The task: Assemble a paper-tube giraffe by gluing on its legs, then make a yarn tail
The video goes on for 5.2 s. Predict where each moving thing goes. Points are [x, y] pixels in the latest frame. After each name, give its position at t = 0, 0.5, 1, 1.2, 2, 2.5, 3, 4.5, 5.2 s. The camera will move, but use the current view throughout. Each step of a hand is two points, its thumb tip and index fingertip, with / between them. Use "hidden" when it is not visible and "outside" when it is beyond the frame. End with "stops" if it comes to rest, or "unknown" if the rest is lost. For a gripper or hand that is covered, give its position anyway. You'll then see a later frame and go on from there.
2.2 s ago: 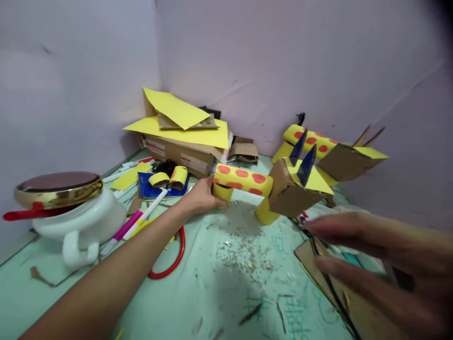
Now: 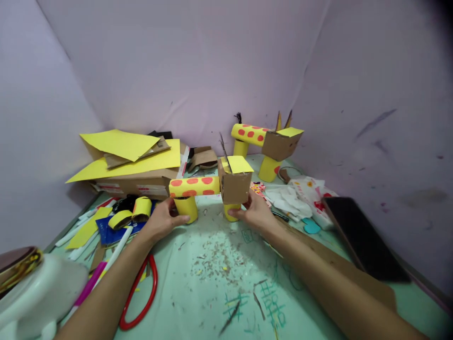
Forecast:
left hand: [192, 216]/[188, 202] [193, 218]/[190, 208] [187, 218]/[187, 198] [186, 218]/[186, 197] [193, 218]/[191, 205] [174, 191]/[182, 186] [176, 192]/[179, 184] [188, 207]/[187, 193] [190, 208]/[187, 194]
right hand: [229, 212]/[231, 194] [227, 214]/[227, 198] [230, 215]/[230, 196] [230, 215]/[231, 195] [230, 215]/[228, 195] [231, 215]/[228, 198] [231, 216]/[229, 201] [227, 214]/[227, 204] [262, 192]/[270, 201]

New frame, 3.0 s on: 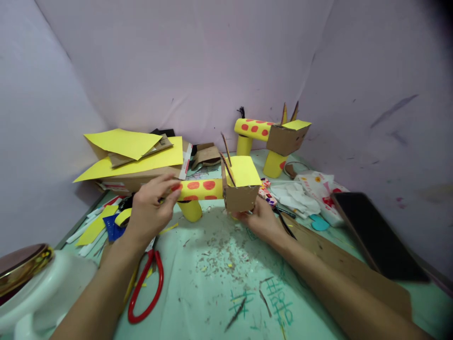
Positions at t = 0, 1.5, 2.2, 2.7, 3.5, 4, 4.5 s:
colorful patterned hot glue gun: [265, 192] [265, 192] [268, 192] [275, 176] [238, 219] [230, 224] [231, 228]
left hand: [178, 189]/[181, 182] [190, 205]/[190, 190] [193, 206]/[190, 191] [193, 208]/[190, 193] [198, 212]/[196, 193] [196, 216]/[197, 195] [196, 217]/[196, 195]
right hand: [235, 213]/[233, 198] [231, 211]/[231, 201] [266, 188]/[276, 197] [265, 186]/[271, 186] [239, 242]/[231, 222] [236, 237]/[229, 215] [236, 237]/[229, 218]

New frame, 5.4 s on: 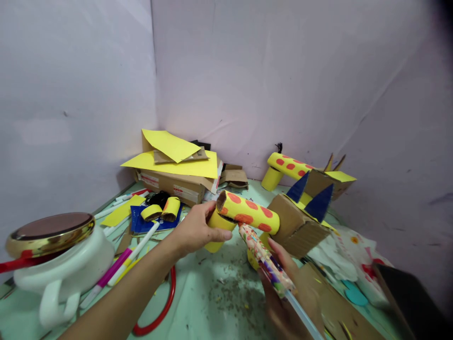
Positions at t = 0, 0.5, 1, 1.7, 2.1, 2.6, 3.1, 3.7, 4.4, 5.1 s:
spotted paper-tube giraffe with blue-backed ears: [269, 221] [267, 220] [259, 218] [256, 217] [255, 219] [255, 222] [256, 223] [255, 217] [260, 221] [257, 218]
colorful patterned hot glue gun: [265, 259] [266, 261] [364, 223] [305, 238] stops
left hand: [234, 237]/[234, 213] [233, 236]/[232, 214] [229, 230]/[225, 211] [227, 232]/[223, 212] [224, 237]/[223, 219] [212, 202]/[212, 191] [223, 211]/[221, 205] [220, 226]/[213, 195] [228, 250]/[227, 231] [220, 254]/[222, 237]
right hand: [264, 271]/[267, 243] [265, 273]/[264, 252] [349, 243]/[345, 238] [295, 254]/[294, 212] [276, 239]/[290, 196] [275, 241]/[276, 219] [274, 258]/[271, 220] [272, 251]/[272, 226] unknown

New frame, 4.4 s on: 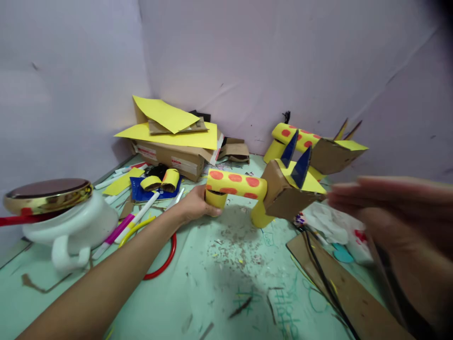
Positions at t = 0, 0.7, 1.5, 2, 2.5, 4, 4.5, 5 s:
spotted paper-tube giraffe with blue-backed ears: [258, 189] [254, 186] [253, 187] [253, 187] [249, 187] [253, 183] [241, 182] [244, 186]

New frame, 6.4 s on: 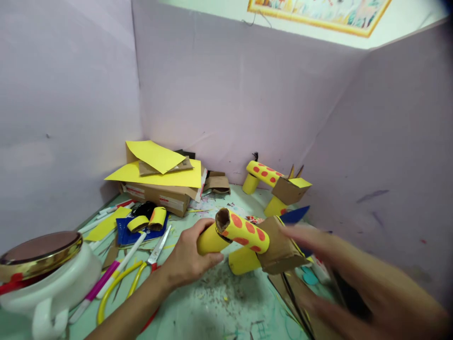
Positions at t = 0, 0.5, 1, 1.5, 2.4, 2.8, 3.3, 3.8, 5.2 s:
spotted paper-tube giraffe with blue-backed ears: [260, 242] [259, 239] [253, 237] [251, 236] [248, 236] [248, 236] [240, 226] [229, 225] [228, 213]
left hand: [221, 256]/[220, 224] [226, 253]/[223, 225] [229, 254]/[225, 227] [229, 256]/[226, 228] [227, 253]/[224, 229] [227, 252]/[224, 229] [207, 239]/[207, 219] [202, 238]/[199, 223] [204, 238]/[198, 217]
right hand: [287, 277]/[278, 220] [238, 240]/[227, 218] [237, 240]/[227, 219] [236, 240]/[228, 224] [231, 238]/[225, 225] [231, 238]/[225, 225] [244, 290]/[238, 280] [237, 251]/[236, 236] [248, 245]/[253, 222]

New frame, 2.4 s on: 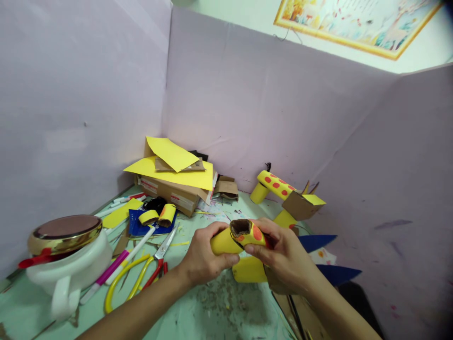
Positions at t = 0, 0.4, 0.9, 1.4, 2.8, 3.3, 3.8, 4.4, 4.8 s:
spotted paper-tube giraffe with blue-backed ears: [262, 246] [261, 245] [251, 234] [238, 231] [237, 219] [237, 219] [237, 219] [253, 212] [254, 217]
left hand: [239, 259]/[236, 235] [239, 258]/[236, 234] [217, 242]/[217, 222] [211, 240]/[209, 224] [212, 240]/[207, 218] [215, 238]/[209, 221] [214, 237]/[210, 223] [225, 235]/[218, 215] [230, 233]/[223, 218]
right hand: [245, 244]/[238, 230] [244, 245]/[238, 231] [255, 299]/[250, 289] [245, 259]/[244, 243] [255, 254]/[261, 231] [246, 252]/[252, 231] [243, 249]/[248, 235] [261, 248]/[262, 233] [262, 250]/[262, 236]

